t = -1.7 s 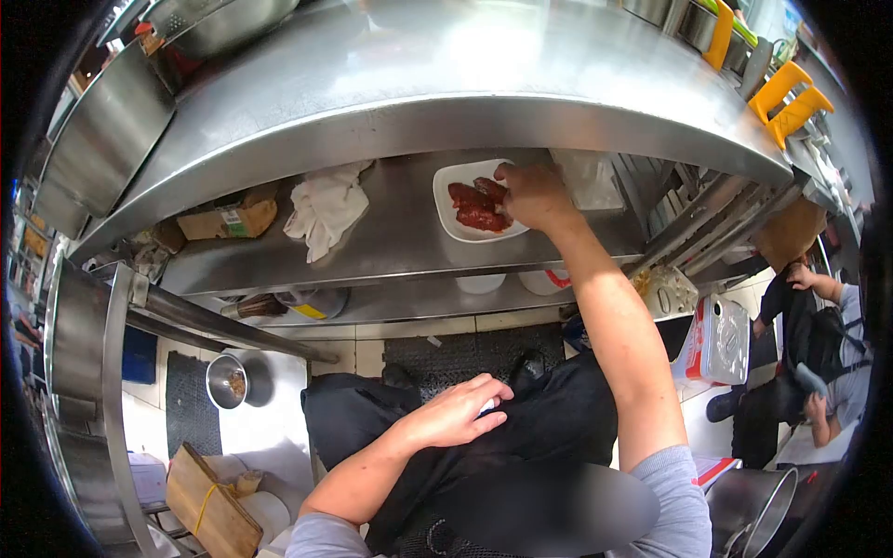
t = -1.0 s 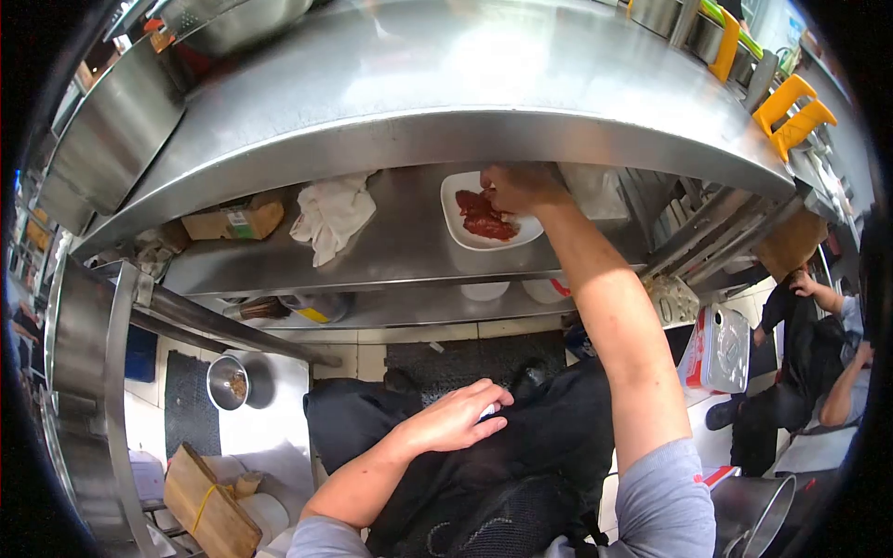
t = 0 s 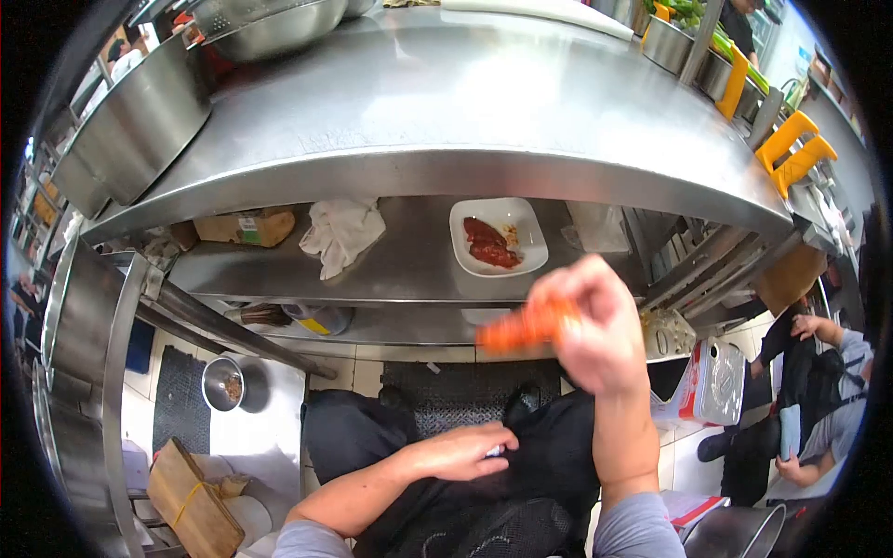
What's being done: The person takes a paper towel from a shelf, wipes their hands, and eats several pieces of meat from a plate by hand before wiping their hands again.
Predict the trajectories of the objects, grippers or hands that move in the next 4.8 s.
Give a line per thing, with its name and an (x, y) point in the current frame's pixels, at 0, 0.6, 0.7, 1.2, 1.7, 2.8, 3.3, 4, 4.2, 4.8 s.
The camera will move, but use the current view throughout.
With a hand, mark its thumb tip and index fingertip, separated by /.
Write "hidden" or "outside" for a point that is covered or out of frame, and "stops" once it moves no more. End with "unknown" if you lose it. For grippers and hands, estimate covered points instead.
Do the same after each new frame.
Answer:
red glazed chicken wing: (527, 326) (567, 522) (563, 515) (553, 486) (544, 226) (503, 230) stops
crumpled white paper towel: (497, 451) (500, 491) (502, 489) (504, 492) (501, 496) (512, 509) (515, 509) (520, 496) (515, 479) (513, 442)
left hand: (505, 462)/(513, 445) (502, 500)/(531, 488) (501, 501)/(532, 491) (499, 503)/(532, 493) (502, 503)/(525, 495) (516, 520)/(543, 511) (523, 516)/(539, 506) (527, 508)/(539, 493) (515, 487)/(537, 470) (499, 448)/(526, 423)
right hand: (563, 327)/(563, 286) (596, 526)/(576, 491) (596, 520)/(583, 480) (593, 441)/(598, 409) (542, 227)/(549, 217) (583, 267)/(594, 253) (594, 266)/(600, 250) (590, 270)/(591, 253) (564, 264)/(566, 246) (537, 264)/(538, 245)

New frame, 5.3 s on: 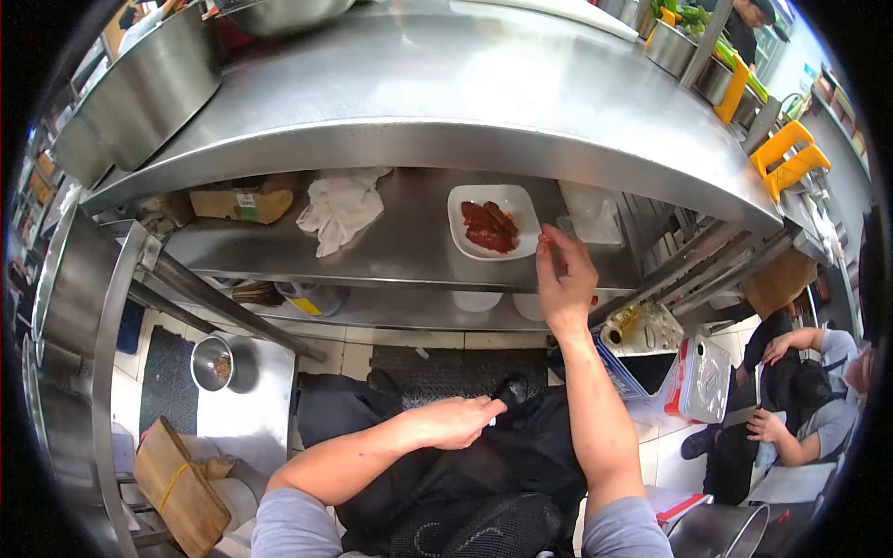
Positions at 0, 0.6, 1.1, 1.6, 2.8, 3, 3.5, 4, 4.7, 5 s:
right hand: (544, 245)/(548, 225) (546, 243)/(547, 225) (545, 243)/(546, 223) (539, 244)/(541, 227) (508, 224)/(503, 203) (505, 212)/(511, 197) (513, 216)/(523, 207) (503, 196)/(515, 191) (495, 225)/(494, 204) (495, 212)/(500, 206)

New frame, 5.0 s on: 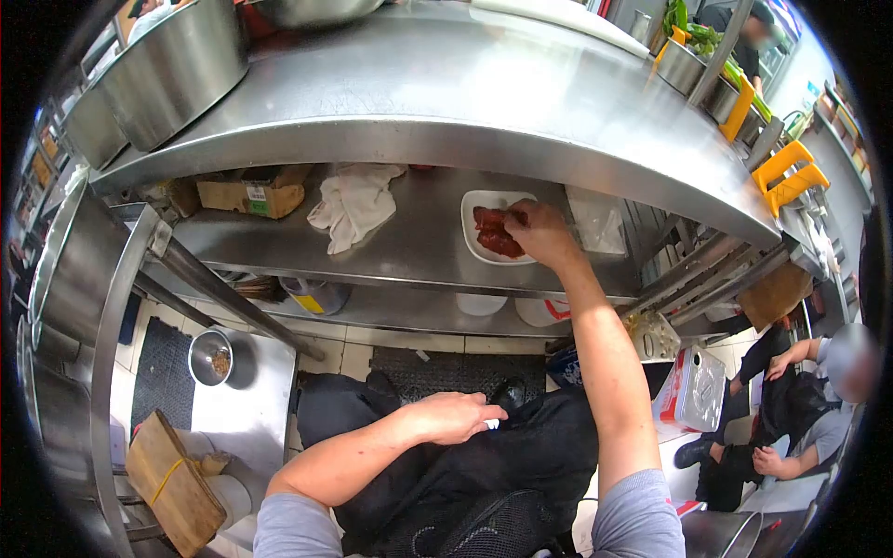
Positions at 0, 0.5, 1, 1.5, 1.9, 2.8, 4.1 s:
red glazed chicken wing: (498, 216) (501, 204) (534, 310) (603, 501) (601, 497) (561, 500) (516, 214)
right hand: (508, 218)/(511, 212) (512, 208)/(515, 210) (564, 306)/(538, 286) (623, 513)/(591, 494) (621, 493)/(602, 475) (587, 480)/(577, 450) (527, 219)/(537, 214)

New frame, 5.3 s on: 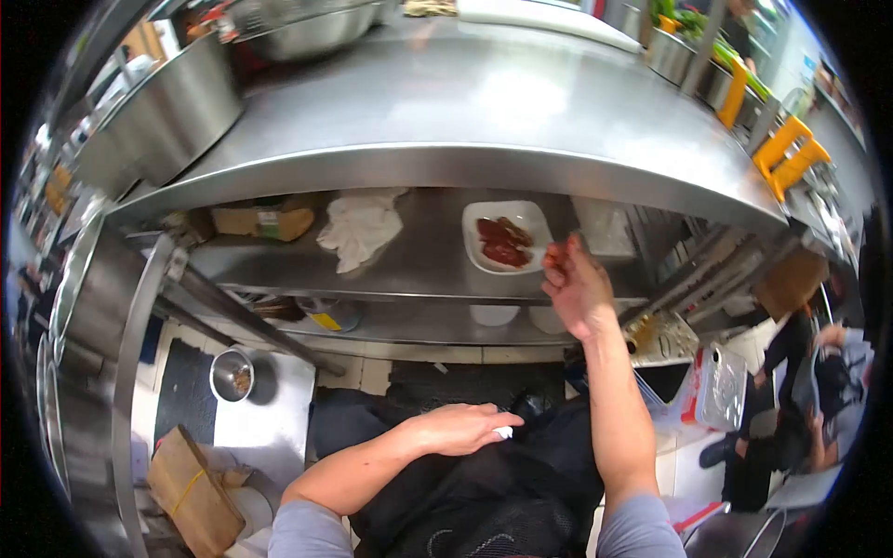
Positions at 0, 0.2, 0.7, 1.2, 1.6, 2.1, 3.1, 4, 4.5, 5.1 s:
crumpled white paper towel: (502, 432) (504, 430) (492, 434) (488, 434) (485, 430) (492, 428) (496, 420) (510, 419) stops
left hand: (501, 433)/(520, 416) (499, 434)/(514, 418) (483, 439)/(487, 429) (483, 438)/(494, 423) (481, 434)/(494, 419) (488, 431)/(501, 416) (506, 424)/(488, 424) (512, 424)/(492, 427) (510, 421)/(494, 400) (508, 427)/(495, 413)
right hand: (578, 237)/(559, 242) (564, 259)/(548, 267) (490, 358)/(494, 348) (495, 356)/(500, 349) (497, 354)/(504, 348) (502, 356)/(508, 349) (505, 349)/(510, 346) (511, 351)/(515, 345) stops

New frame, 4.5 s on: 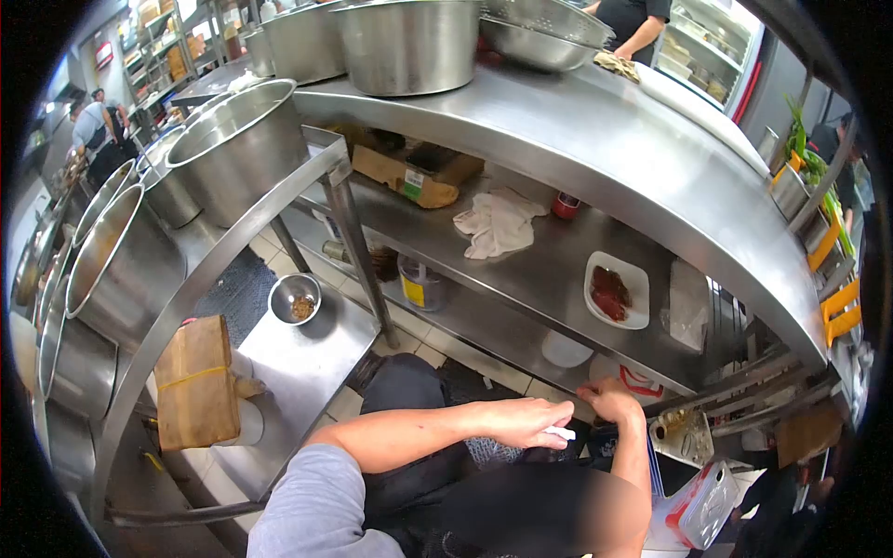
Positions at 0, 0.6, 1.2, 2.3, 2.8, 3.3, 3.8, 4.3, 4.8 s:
crumpled white paper towel: (560, 434) (561, 437) (562, 429) (522, 328) (521, 323) (526, 324) (567, 366) (596, 344) (576, 354)
left hand: (566, 442)/(557, 421) (560, 447)/(551, 433) (568, 430)/(569, 422) (519, 310)/(507, 314) (518, 309)/(508, 314) (523, 314)/(512, 313) (561, 366)/(561, 358) (578, 380)/(592, 346) (566, 359)/(563, 354)
right hand: (579, 390)/(581, 385) (577, 387)/(581, 384) (577, 386)/(581, 386) (579, 370)/(569, 372) (574, 380)/(573, 374) (579, 372)/(572, 362) (575, 364)/(566, 352) (587, 359)/(585, 329) (585, 356)/(577, 347)

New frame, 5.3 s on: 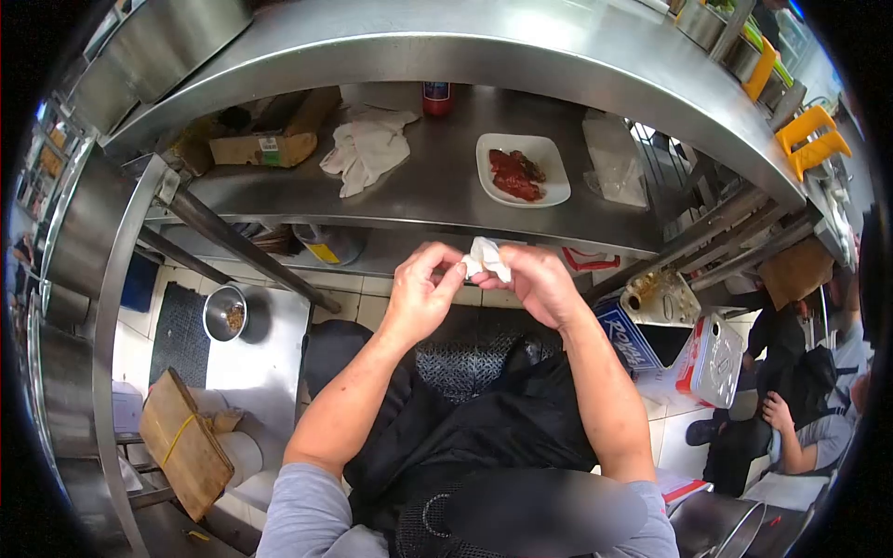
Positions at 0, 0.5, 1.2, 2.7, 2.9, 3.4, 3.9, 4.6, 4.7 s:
crumpled white paper towel: (486, 259) (478, 258) hidden (515, 258) (512, 268) (493, 275) hidden hidden hidden
left hand: (464, 263)/(460, 262) (449, 253)/(447, 247) (425, 496)/(413, 489) (506, 268)/(506, 239) (507, 265)/(509, 248) (475, 259)/(476, 261) (645, 400)/(589, 378) (447, 288)/(457, 301) (443, 297)/(456, 310)
right hand: (501, 251)/(480, 250) (502, 252)/(491, 245) (557, 486)/(561, 465) (532, 271)/(517, 258) (534, 258)/(542, 239) (506, 293)/(510, 268) (520, 285)/(520, 276) (622, 315)/(616, 308) (639, 329)/(633, 326)

